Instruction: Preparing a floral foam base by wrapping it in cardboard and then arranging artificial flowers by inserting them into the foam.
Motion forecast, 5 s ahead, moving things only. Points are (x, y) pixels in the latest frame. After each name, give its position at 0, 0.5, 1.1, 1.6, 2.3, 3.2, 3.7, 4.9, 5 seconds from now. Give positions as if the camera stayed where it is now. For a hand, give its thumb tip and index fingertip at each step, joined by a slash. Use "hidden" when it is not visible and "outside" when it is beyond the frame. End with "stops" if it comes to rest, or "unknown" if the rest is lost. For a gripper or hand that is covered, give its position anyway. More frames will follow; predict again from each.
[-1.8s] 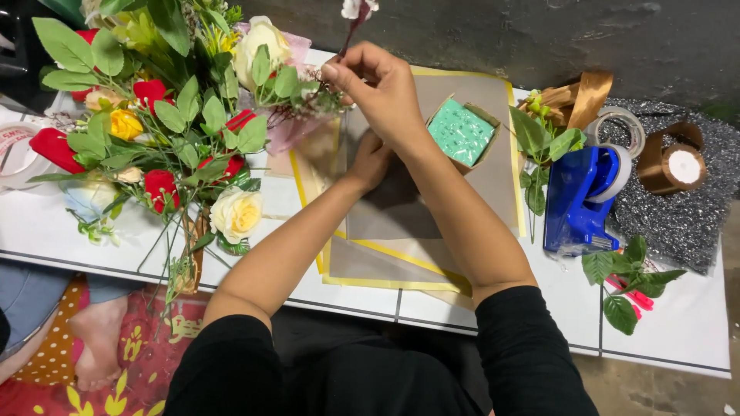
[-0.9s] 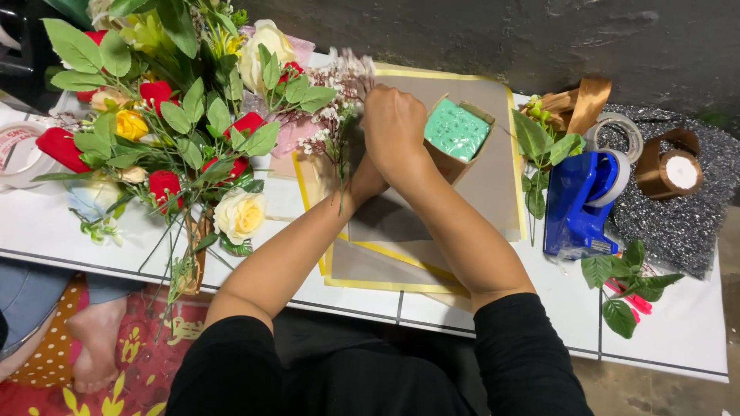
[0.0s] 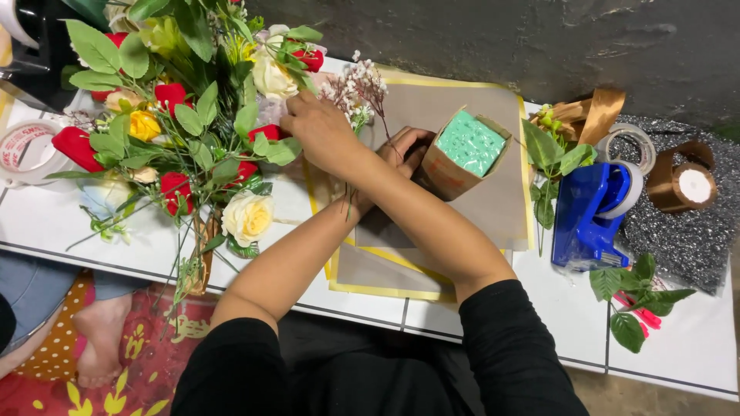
white blossom sprig with maroon stem: (361, 88) (361, 88) (361, 88) (361, 88) (362, 81) (367, 47) (399, 36) (478, 48) (474, 50)
white blossom sprig with maroon stem: hidden (355, 29) (343, 92) (343, 92) (343, 92) (359, 50) (397, 38) (493, 49) (489, 51)
white blossom sprig with maroon stem: hidden hidden hidden hidden hidden (360, 56) (397, 41) (483, 53) (480, 55)
green baby's breath sprig: (353, 118) (353, 118) (353, 118) (353, 118) (353, 118) (357, 89) (403, 66) (395, 81) (396, 79)
red rose stem with leaves: (266, 134) (308, 181) (303, 178) (269, 85) (280, 99) stops
left hand: (424, 148)/(435, 136) (424, 154)/(433, 141) (429, 154)/(435, 139) (424, 147)/(434, 138) (397, 179)/(386, 172) (395, 139)/(385, 132) (376, 125)/(392, 98) (363, 131)/(349, 149) (341, 95)/(324, 110)
right hand: (314, 131)/(292, 128) (375, 89)/(357, 85) (278, 184)/(299, 161) (278, 110)/(271, 113) (350, 124)/(365, 131) (374, 111)/(374, 116) (392, 93)/(396, 93) (445, 103)/(446, 107) (442, 110)/(446, 114)

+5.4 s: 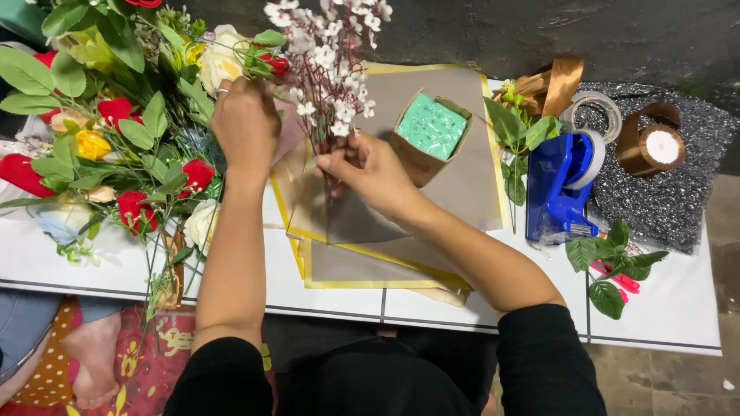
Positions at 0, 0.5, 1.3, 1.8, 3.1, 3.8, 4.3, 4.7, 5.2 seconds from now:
white blossom sprig with maroon stem: (330, 58) (335, 50) (254, 23) (341, 39) outside outside (457, 0) (461, 8) (429, 10)
white blossom sprig with maroon stem: (330, 72) (330, 64) (315, 95) (339, 100) stops
white blossom sprig with maroon stem: (332, 83) (326, 73) (307, 106) (315, 87) stops
left hand: (252, 93)/(261, 98) (272, 82)/(281, 80) (246, 63)/(252, 61) (352, 112)/(353, 103) (425, 179)/(424, 98) (426, 183)/(421, 103) (426, 182)/(419, 104) (426, 181)/(421, 103) (432, 185)/(422, 108)
right hand: (321, 159)/(327, 157) (312, 122)/(315, 124) (292, 144)/(306, 157) (346, 94)/(354, 81) (480, 34)/(483, 47) (432, 64)/(443, 42) (418, 77)/(424, 71) (419, 91)/(418, 96) (411, 104)/(412, 99)

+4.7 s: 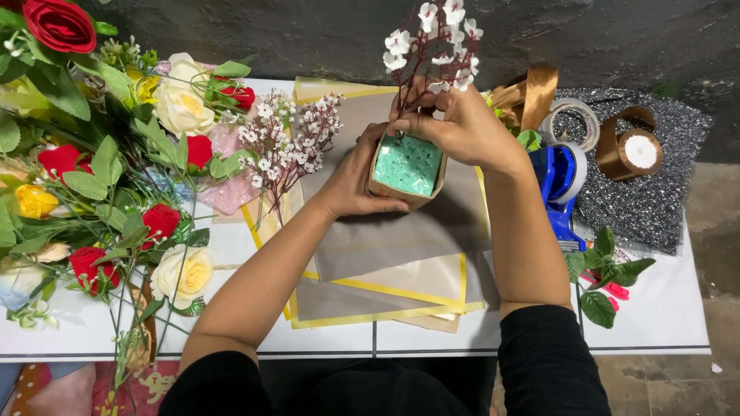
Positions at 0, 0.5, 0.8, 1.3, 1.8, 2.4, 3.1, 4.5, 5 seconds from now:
white blossom sprig with maroon stem: (428, 49) (393, 49) (386, 52) (386, 60) stops
white blossom sprig with maroon stem: (309, 133) (309, 133) (309, 133) (315, 129) (276, 68) (406, 66) (504, 58) (463, 68) (443, 69)
left hand: (408, 207)/(396, 127) (414, 212)/(397, 133) (407, 206)/(385, 115) (322, 175)/(295, 135) (275, 125)/(271, 113) (373, 164)/(335, 107) (404, 204)/(397, 128) (383, 124)/(394, 130) (378, 126)/(378, 88)
right hand: (392, 120)/(392, 124) (385, 131)/(386, 125) (385, 124)/(388, 124) (408, 136)/(407, 104) (422, 145)/(435, 142) (408, 144)/(416, 142) (469, 107)/(477, 99) (441, 116)/(449, 105) (439, 117)/(446, 107)

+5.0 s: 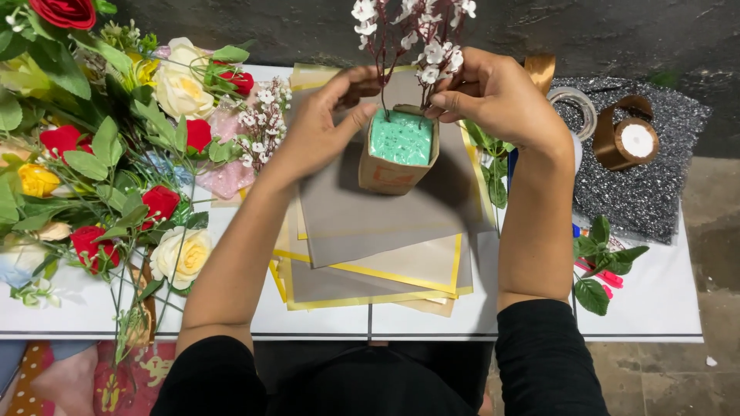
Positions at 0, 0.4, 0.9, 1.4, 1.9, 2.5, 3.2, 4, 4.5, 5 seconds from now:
white blossom sprig with maroon stem: (437, 49) (435, 50) (420, 55) stops
white blossom sprig with maroon stem: (264, 127) (264, 118) (262, 51) (343, 60) (519, 39) (506, 48) (504, 41) (464, 53) (476, 51) (471, 49)
left hand: (374, 107)/(374, 70) (293, 150)/(242, 148) (263, 88)/(253, 86) (318, 73)/(309, 74) (382, 110)/(392, 84) (379, 108)/(395, 104) (382, 116)/(397, 104) (377, 119)/(395, 107) (380, 118)/(402, 108) (383, 115)/(398, 104)
right hand: (435, 99)/(442, 89) (441, 101)/(457, 84) (404, 145)/(407, 149) (354, 139)/(366, 140) (480, 73)/(479, 74) (452, 84)/(449, 92) (465, 68)/(468, 72) (427, 93)/(431, 92) (421, 116)/(456, 125) (408, 99)/(428, 74)

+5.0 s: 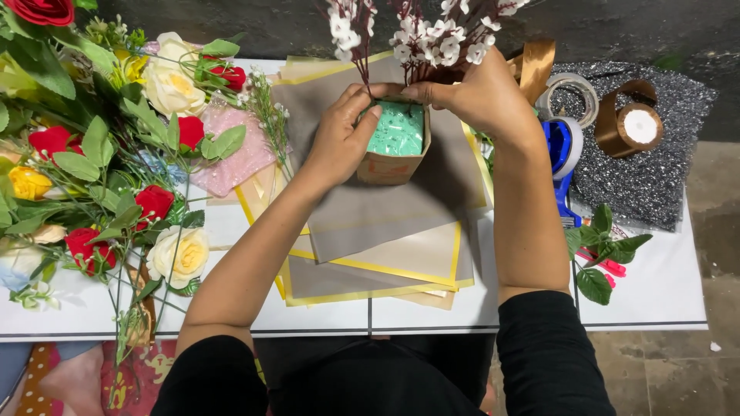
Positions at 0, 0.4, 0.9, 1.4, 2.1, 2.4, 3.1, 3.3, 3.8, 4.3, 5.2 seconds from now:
white blossom sprig with maroon stem: (353, 31) (347, 28) (366, 32) (377, 35) stops
green baby's breath sprig: (271, 114) (271, 114) (271, 114) (268, 116) (257, 42) (231, 37) (284, 136) (295, 143) (282, 55) (263, 44) (291, 49)
left hand: (376, 108)/(392, 96) (376, 90)/(375, 88) (375, 94)/(380, 85) (292, 131)/(259, 146) (258, 52)/(213, 26) (290, 65)/outside (280, 123)/(238, 138) (309, 134)/(266, 143) (281, 80)/(270, 74) (250, 35)/outside (295, 47)/(270, 9)
right hand: (401, 91)/(422, 64) (397, 106)/(409, 83) (407, 109)/(405, 107) (406, 105)/(406, 96) (407, 107)/(409, 106) (407, 108)/(407, 106) (404, 108)/(404, 102) (407, 108)/(406, 102) (406, 108)/(408, 106) stops

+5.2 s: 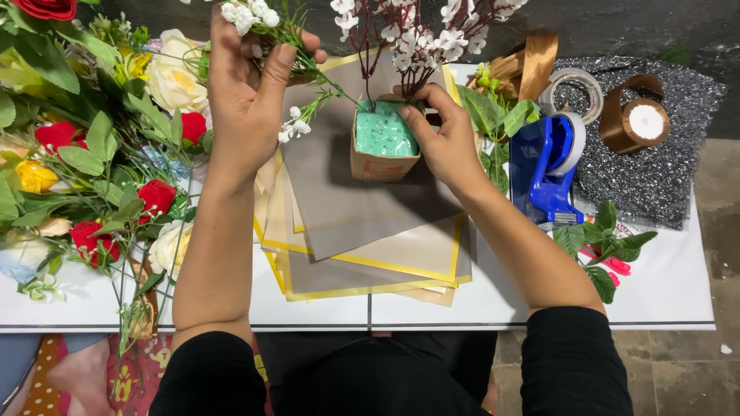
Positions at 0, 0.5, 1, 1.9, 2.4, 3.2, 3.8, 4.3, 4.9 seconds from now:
green baby's breath sprig: (283, 44) (279, 44) (285, 46) (312, 50) (328, 51) (338, 43) (322, 48) (332, 47) (334, 52)
left hand: (289, 42)/(263, 5) (280, 46)/(247, 6) (287, 48)/(267, 19) (324, 55)/(313, 44) (296, 118)/(307, 30) (376, 103)/(356, 86) (365, 86)/(362, 80) (365, 88)/(358, 77) (245, 146)/(220, 93)

